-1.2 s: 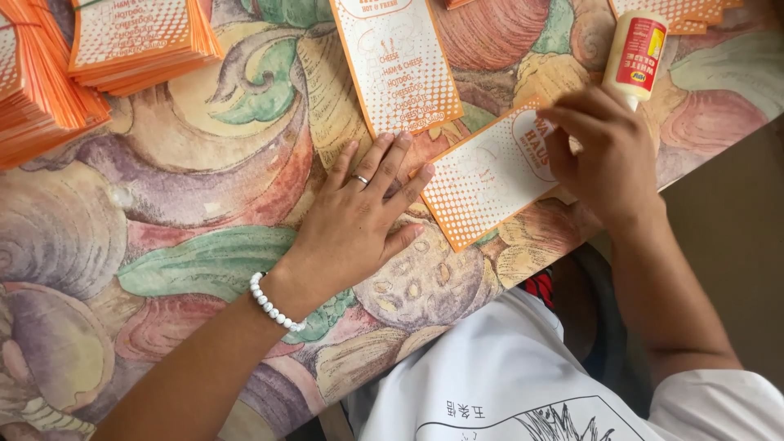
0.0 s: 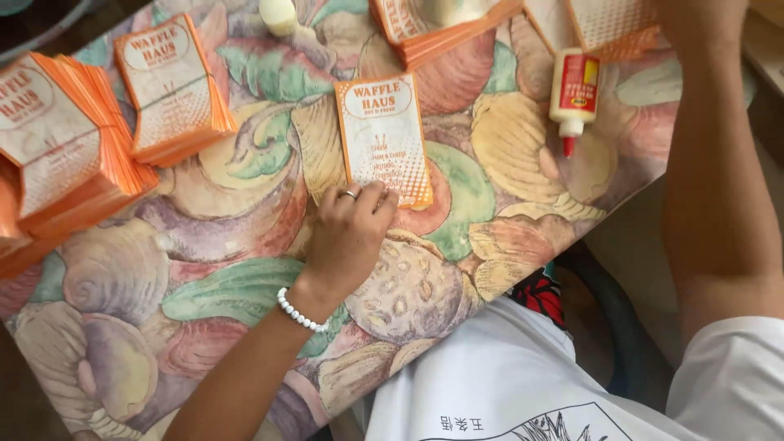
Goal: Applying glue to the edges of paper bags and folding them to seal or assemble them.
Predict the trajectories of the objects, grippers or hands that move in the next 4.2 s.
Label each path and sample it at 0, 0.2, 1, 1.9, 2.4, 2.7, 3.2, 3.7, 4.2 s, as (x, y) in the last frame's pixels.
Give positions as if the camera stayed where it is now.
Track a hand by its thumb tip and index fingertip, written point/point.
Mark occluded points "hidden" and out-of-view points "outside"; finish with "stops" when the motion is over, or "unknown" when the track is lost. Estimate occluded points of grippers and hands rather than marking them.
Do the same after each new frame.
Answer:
orange and white Waffle Haus paper bag: (572, 53) (594, 26) (594, 26) (594, 26) (594, 26) (594, 26) hidden hidden hidden
orange and white Waffle Haus paper bag: (383, 142) (389, 142) (394, 141) (361, 146) (354, 156) (345, 166) (356, 156) (356, 166) (355, 169)
white glue bottle with red label: (575, 93) (575, 93) (575, 93) (575, 93) (587, 89) (581, 85) (510, 143) (425, 210) (424, 220)
left hand: (395, 211)/(396, 198) (396, 207)/(401, 197) (348, 181)/(310, 141) (324, 214)/(354, 198) (347, 234)/(379, 205) (345, 233)/(384, 200) (365, 213)/(378, 184) (364, 244)/(385, 200) (359, 242)/(384, 201)

